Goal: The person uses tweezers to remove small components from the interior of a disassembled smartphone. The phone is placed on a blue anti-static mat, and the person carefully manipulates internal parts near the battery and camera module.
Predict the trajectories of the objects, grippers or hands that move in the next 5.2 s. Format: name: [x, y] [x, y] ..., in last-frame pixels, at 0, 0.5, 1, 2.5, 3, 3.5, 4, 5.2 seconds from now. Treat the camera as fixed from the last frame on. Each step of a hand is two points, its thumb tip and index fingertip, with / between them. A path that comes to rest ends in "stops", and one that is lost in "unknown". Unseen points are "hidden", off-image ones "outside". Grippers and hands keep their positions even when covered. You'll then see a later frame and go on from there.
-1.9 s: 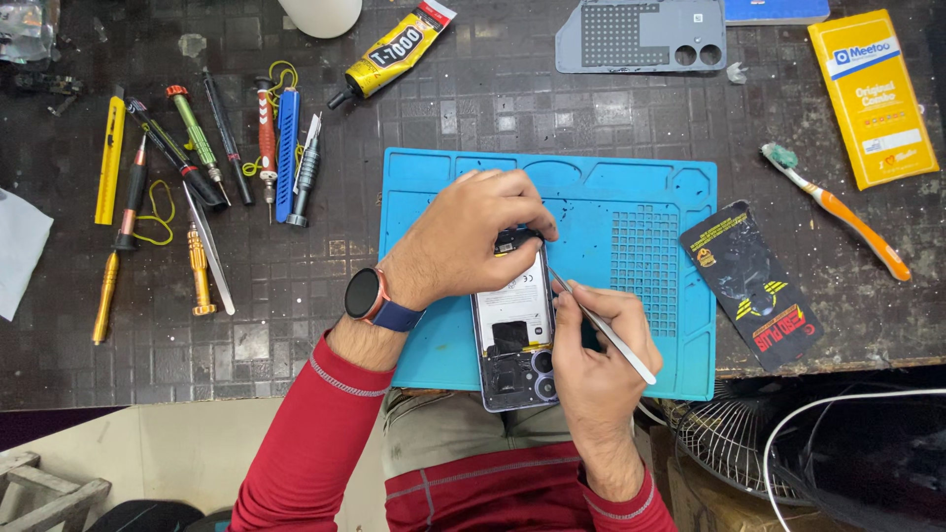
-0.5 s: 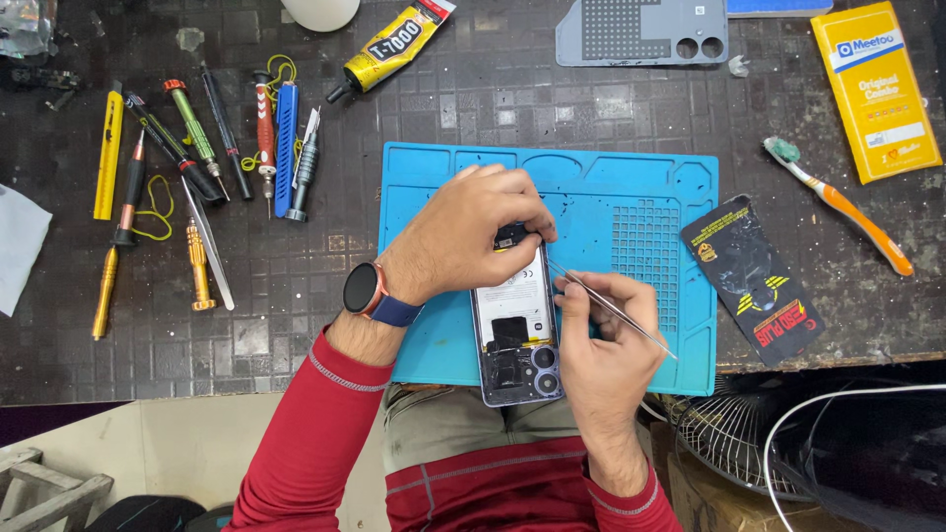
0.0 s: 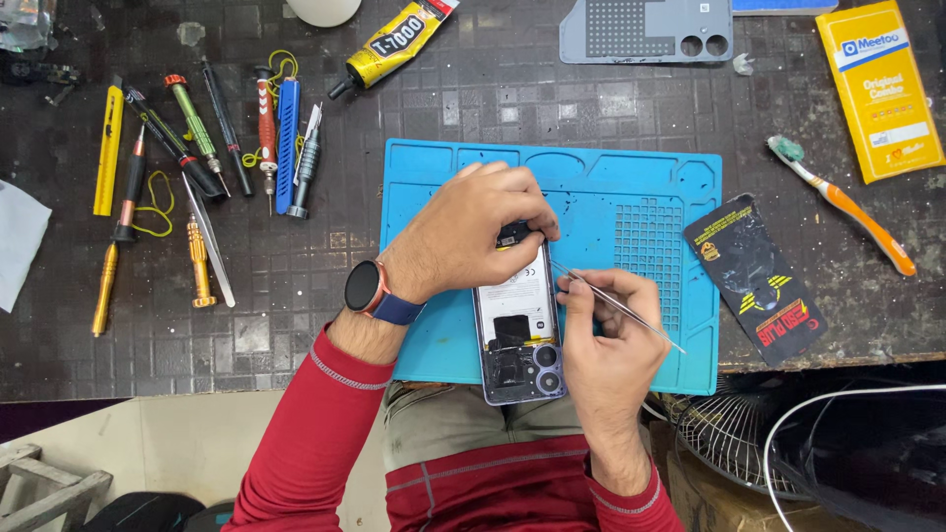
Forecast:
silver metal tweezers: [621, 307] [629, 300] [639, 297] [592, 261] [580, 263] [579, 264] stops
left hand: [535, 242]/[545, 241] [535, 255]/[552, 251] [555, 276]/[549, 274] [512, 249]/[552, 251] stops
right hand: [577, 282]/[592, 278] [584, 278]/[596, 277] [582, 275]/[598, 271] [601, 268]/[598, 251] [599, 274]/[588, 258] [603, 271]/[590, 253] stops

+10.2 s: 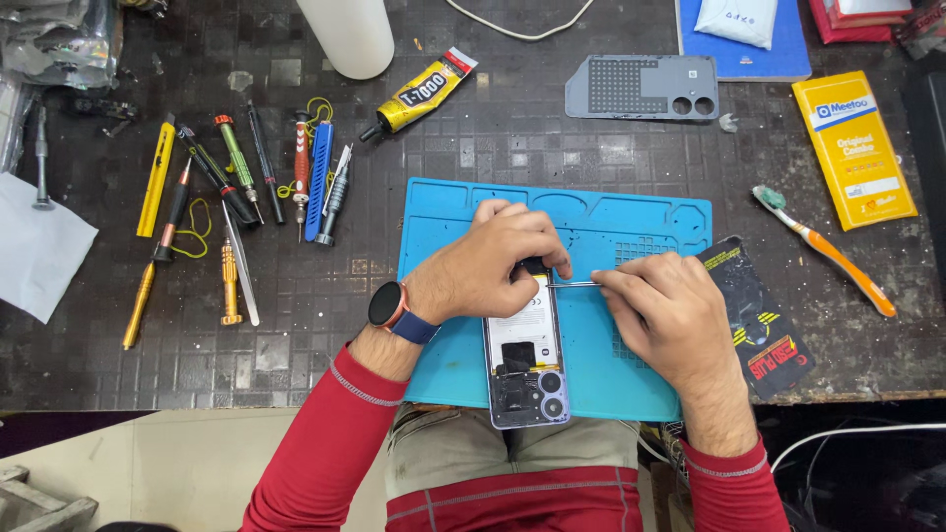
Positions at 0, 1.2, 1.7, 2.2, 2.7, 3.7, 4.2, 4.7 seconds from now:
silver metal tweezers: [587, 284] [590, 286] [587, 287] [589, 286] [592, 287] [593, 290] [605, 295] [608, 295]

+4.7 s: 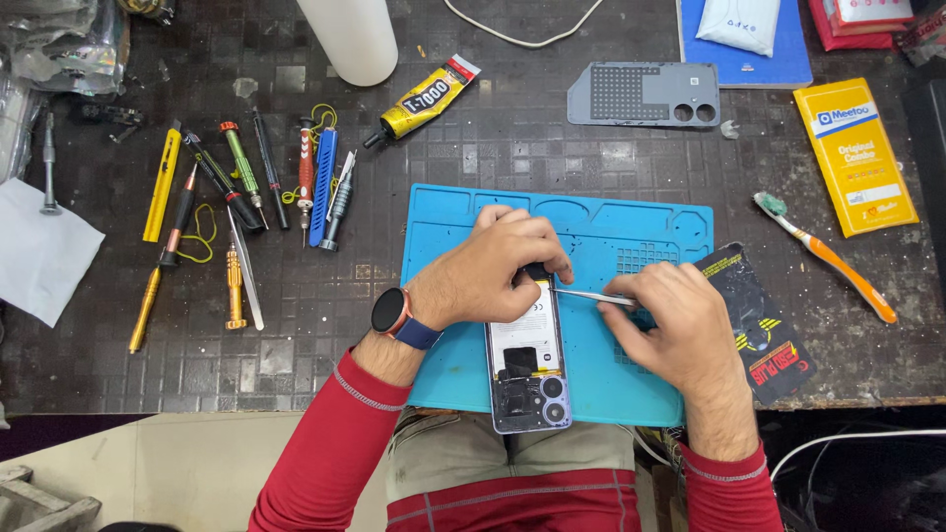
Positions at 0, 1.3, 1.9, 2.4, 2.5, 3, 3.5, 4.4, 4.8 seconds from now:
left hand: [521, 284]/[558, 286] [522, 284]/[558, 285] [521, 283]/[558, 284] [521, 283]/[558, 285] [521, 283]/[558, 285] [522, 283]/[558, 284] [522, 285]/[558, 284] [556, 281]/[549, 274] [553, 280]/[543, 272]
right hand: [601, 305]/[612, 292] [605, 301]/[616, 292] [605, 305]/[618, 284] [605, 307]/[619, 288] [605, 303]/[619, 289] [606, 304]/[622, 290] [610, 303]/[629, 287] [614, 298]/[630, 292] [612, 303]/[633, 298]

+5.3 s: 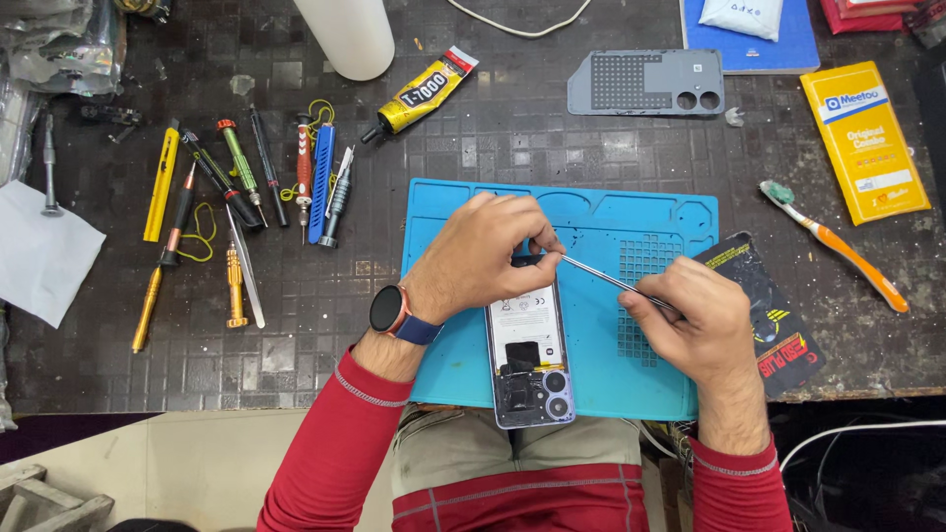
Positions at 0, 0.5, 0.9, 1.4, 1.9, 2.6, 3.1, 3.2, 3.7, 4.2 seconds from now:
silver metal tweezers: [624, 287] [622, 287] [619, 289] [616, 285] [629, 280] [610, 270] [617, 276] [618, 278] [688, 266] [685, 257]
left hand: [557, 264]/[540, 256] [551, 261]/[533, 254] [545, 258]/[528, 252] [542, 246]/[526, 242] [545, 232]/[525, 232] [563, 275]/[557, 274] [552, 281]/[542, 280] [555, 280]/[540, 278] [510, 232]/[508, 228] [532, 231]/[526, 236]
right hand: [622, 295]/[641, 290] [620, 296]/[642, 295] [622, 298]/[637, 298] [619, 296]/[638, 300] [635, 289]/[657, 291] [634, 274]/[627, 263] [645, 281]/[638, 273] [647, 280]/[638, 273] [714, 268]/[701, 271] [689, 255]/[698, 254]

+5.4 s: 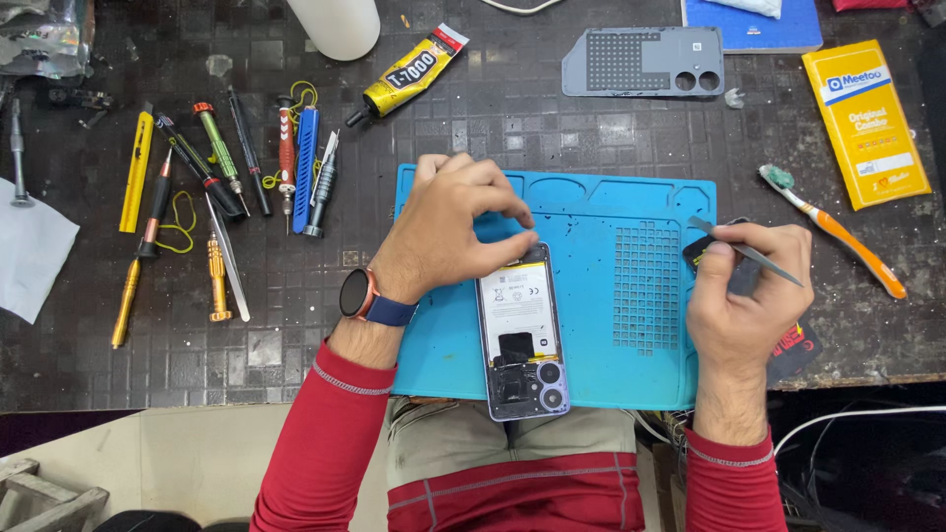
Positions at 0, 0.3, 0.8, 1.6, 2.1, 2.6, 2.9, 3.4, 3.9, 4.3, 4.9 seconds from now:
silver metal tweezers: [746, 251] [738, 250] [735, 250] [780, 248] [797, 190] [840, 186] [862, 240] [637, 417] [633, 419] [625, 421] [609, 415]
left hand: [533, 243]/[520, 229] [534, 248]/[523, 242] [531, 238]/[521, 240] [540, 230]/[526, 228] [524, 217]/[509, 221] [535, 218]/[530, 212] [531, 215]/[528, 206] [531, 215]/[525, 207] [531, 215]/[523, 208] [548, 250]/[537, 243] [546, 247]/[535, 240]
right hand: [724, 249]/[721, 243] [717, 246]/[714, 243] [711, 242]/[710, 243] [759, 239]/[762, 232] [816, 237]/[815, 211] [805, 231]/[835, 200] [814, 250]/[834, 244] [590, 373]/[619, 373] [584, 375]/[616, 379] [580, 372]/[612, 377] [572, 367]/[597, 377]

